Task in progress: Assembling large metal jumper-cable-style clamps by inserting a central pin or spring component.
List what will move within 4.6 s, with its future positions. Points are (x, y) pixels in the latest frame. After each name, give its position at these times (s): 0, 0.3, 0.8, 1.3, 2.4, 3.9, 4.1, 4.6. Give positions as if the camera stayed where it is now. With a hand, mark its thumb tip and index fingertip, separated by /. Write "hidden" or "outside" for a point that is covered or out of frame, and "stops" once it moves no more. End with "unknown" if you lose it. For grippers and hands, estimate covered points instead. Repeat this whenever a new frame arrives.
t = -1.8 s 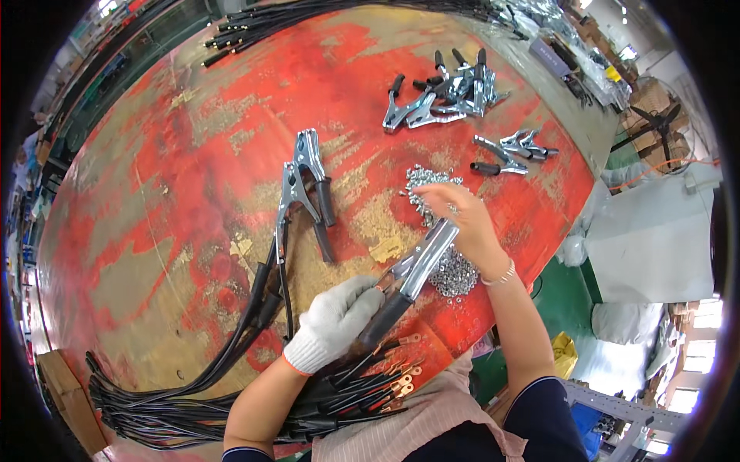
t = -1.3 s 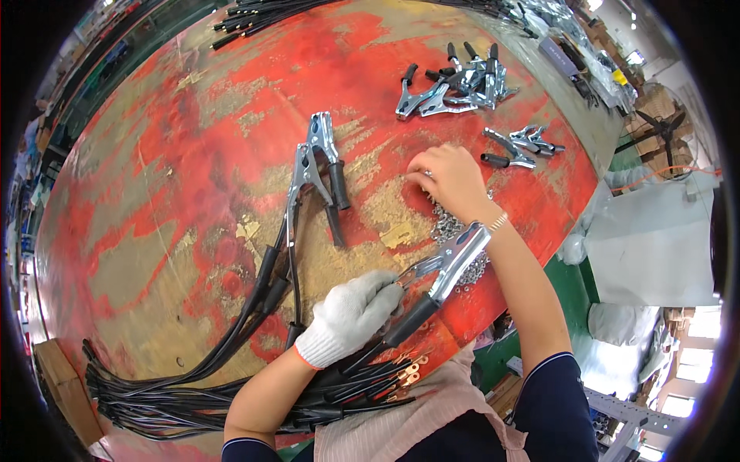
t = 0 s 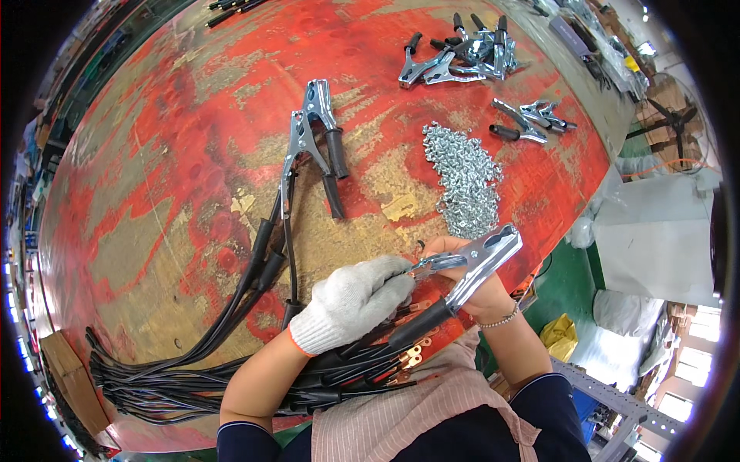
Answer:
metal clamp with black grip: (476, 263) (488, 275) (397, 208) (438, 229) (447, 223) stops
black cable with copper lug: (409, 273) (405, 270) (398, 266) (391, 262) stops
left hand: (404, 283)/(404, 277) (407, 292)/(416, 256) (375, 243)/(382, 228) (392, 272)/(400, 247) (391, 269)/(394, 244) stops
right hand: (431, 267)/(422, 258) (442, 271)/(430, 269) (452, 251)/(454, 245) (444, 255)/(449, 245) (403, 259)/(408, 246) stops

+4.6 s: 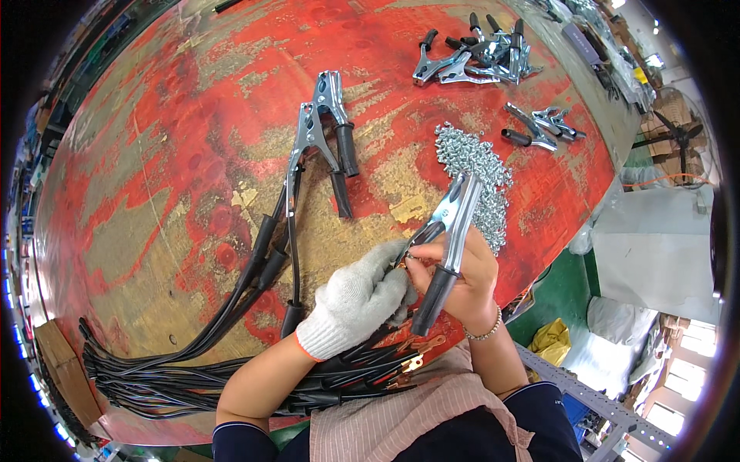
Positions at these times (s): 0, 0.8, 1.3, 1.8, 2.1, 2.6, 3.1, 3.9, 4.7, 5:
metal clamp with black grip: (456, 225) (453, 225) (457, 227) (453, 222) (459, 230) (451, 225) (314, 130) (332, 95) stops
metal clamp with black grip: (533, 135) (533, 135) (533, 135) (533, 135) (533, 135) (533, 135) (533, 135) (545, 205) (523, 238) (497, 258)
black cable with copper lug: (395, 264) (394, 264) (395, 265) (392, 263) (396, 269) (392, 264) (287, 189) (285, 204) stops
black cable with copper lug: hidden hidden hidden hidden hidden hidden hidden hidden (388, 295) (361, 289)
left hand: (398, 273)/(402, 247) (396, 274)/(400, 248) (397, 275)/(399, 248) (394, 273)/(400, 246) (395, 275)/(401, 248) (394, 276)/(397, 249) (294, 211)/(271, 171) (338, 279)/(339, 257) (376, 314)/(371, 291) (364, 297)/(351, 288)
right hand: (414, 261)/(418, 248) (409, 262)/(419, 250) (412, 261)/(422, 249) (416, 273)/(417, 256) (417, 279)/(422, 258) (416, 278)/(419, 264) (525, 171)/(530, 145) (571, 204)/(544, 181) (534, 257)/(525, 227) (524, 273)/(511, 235)

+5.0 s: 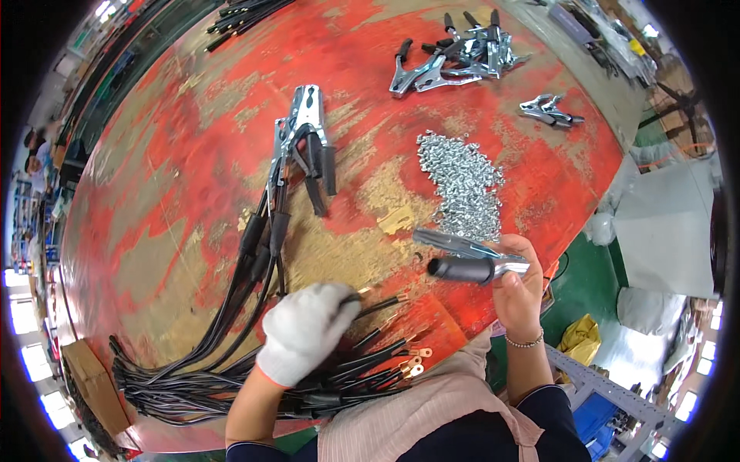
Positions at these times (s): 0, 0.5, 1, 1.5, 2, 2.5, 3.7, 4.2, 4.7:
metal clamp with black grip: (483, 261) (479, 262) (475, 284) (470, 283) (466, 265) (427, 245) (480, 279) (383, 219) (431, 221)
black cable with copper lug: (353, 299) (378, 275) (396, 287) (395, 283) (407, 270) (394, 265) hidden hidden (387, 263)
left hand: (355, 307)/(344, 299) (384, 285)/(379, 279) (400, 298)/(391, 292) (399, 294)/(389, 290) (402, 280)/(403, 262) (392, 272)/(402, 269) (395, 294)/(408, 263) (368, 256)/(378, 239) (384, 275)/(388, 246)
right hand: (511, 275)/(501, 236) (503, 263)/(505, 229) (492, 303)/(497, 238) (484, 304)/(487, 241) (489, 264)/(482, 222) (447, 220)/(442, 217) (448, 284)/(433, 270) (441, 229)/(445, 224) (404, 263)/(400, 251)

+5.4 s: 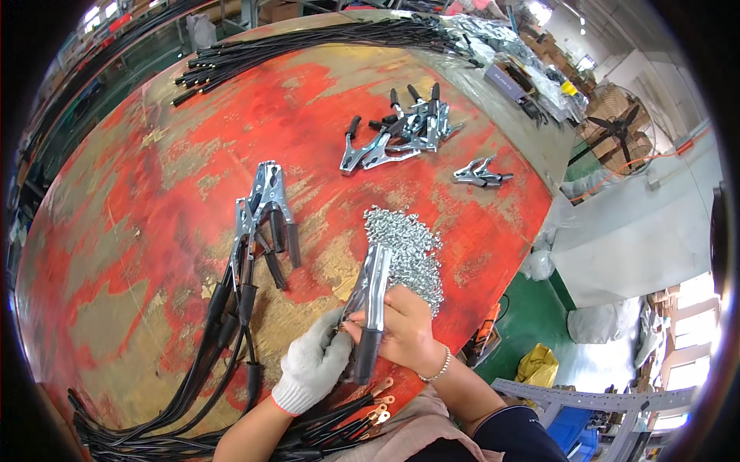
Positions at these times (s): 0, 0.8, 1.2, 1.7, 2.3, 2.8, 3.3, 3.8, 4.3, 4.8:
metal clamp with black grip: (371, 295) (374, 285) (378, 281) (389, 270) (391, 270) (389, 270) (372, 287) (330, 279) (361, 292) (384, 284)
left hand: (341, 336)/(340, 313) (343, 332)/(342, 309) (347, 328)/(345, 305) (355, 312)/(352, 289) (357, 312)/(359, 290) (358, 311)/(353, 289) (351, 311)/(352, 300) (323, 320)/(336, 303) (341, 330)/(347, 311) (347, 336)/(348, 312)
right hand: (352, 324)/(355, 316) (370, 324)/(365, 313) (357, 320)/(355, 313) (381, 306)/(372, 299) (384, 298)/(378, 295) (378, 306)/(370, 298) (394, 313)/(388, 300) (393, 307)/(396, 302) (390, 305)/(390, 301) (364, 320)/(360, 312)

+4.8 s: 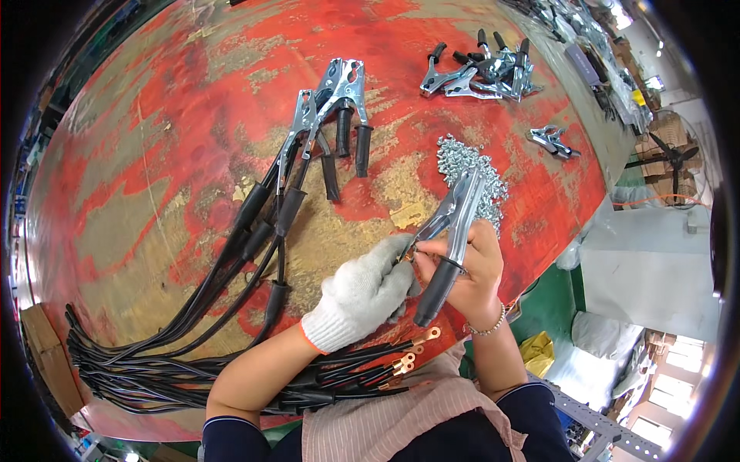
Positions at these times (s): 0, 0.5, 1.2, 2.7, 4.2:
metal clamp with black grip: (456, 219) (455, 220) (452, 221) (370, 146) (323, 115)
metal clamp with black grip: (546, 140) (546, 140) (546, 140) (546, 140) (482, 269)
black cable with copper lug: (404, 256) (399, 257) (397, 256) (328, 192) (295, 247)
left hand: (402, 270)/(405, 242) (400, 269)/(402, 240) (402, 267)/(402, 239) (338, 207)/(328, 169) (399, 276)/(394, 278)
right hand: (422, 255)/(425, 245) (414, 257)/(424, 244) (417, 255)/(425, 244) (507, 193)/(522, 167) (515, 266)/(504, 242)

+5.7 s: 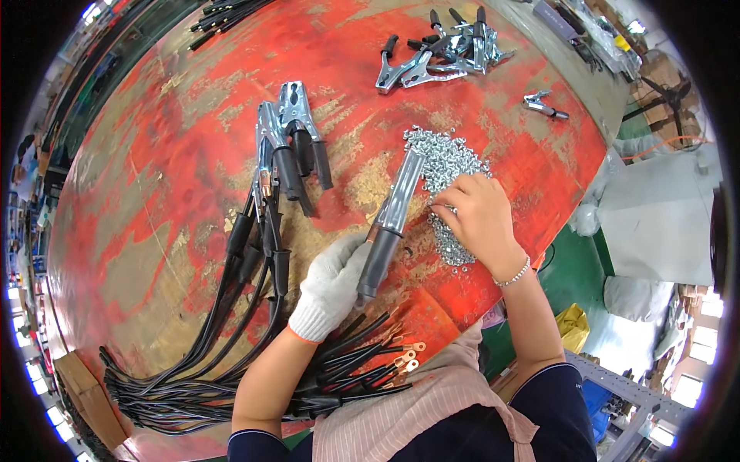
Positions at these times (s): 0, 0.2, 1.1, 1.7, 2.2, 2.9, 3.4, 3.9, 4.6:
metal clamp with black grip: (393, 214) (409, 216) (470, 259) (475, 260) (398, 198) (419, 185) (422, 188) (429, 200) (423, 210)
black cable with copper lug: (370, 237) (376, 241) (403, 275) (384, 254) (369, 236) hidden hidden hidden (376, 251)
left hand: (370, 248)/(378, 245) (370, 247)/(378, 241) (402, 288)/(406, 279) (394, 284)/(401, 249) (370, 244)/(377, 227) (386, 234)/(388, 209) (390, 238)/(398, 216) (385, 251)/(391, 229) (381, 261)/(383, 239)
right hand: (438, 210)/(441, 206) (438, 210)/(443, 210) (431, 258)/(427, 243) (449, 253)/(438, 250) (433, 204)/(437, 197) (425, 210)/(429, 201) (405, 221)/(404, 203) (407, 226)/(411, 211) (390, 248)/(390, 234)

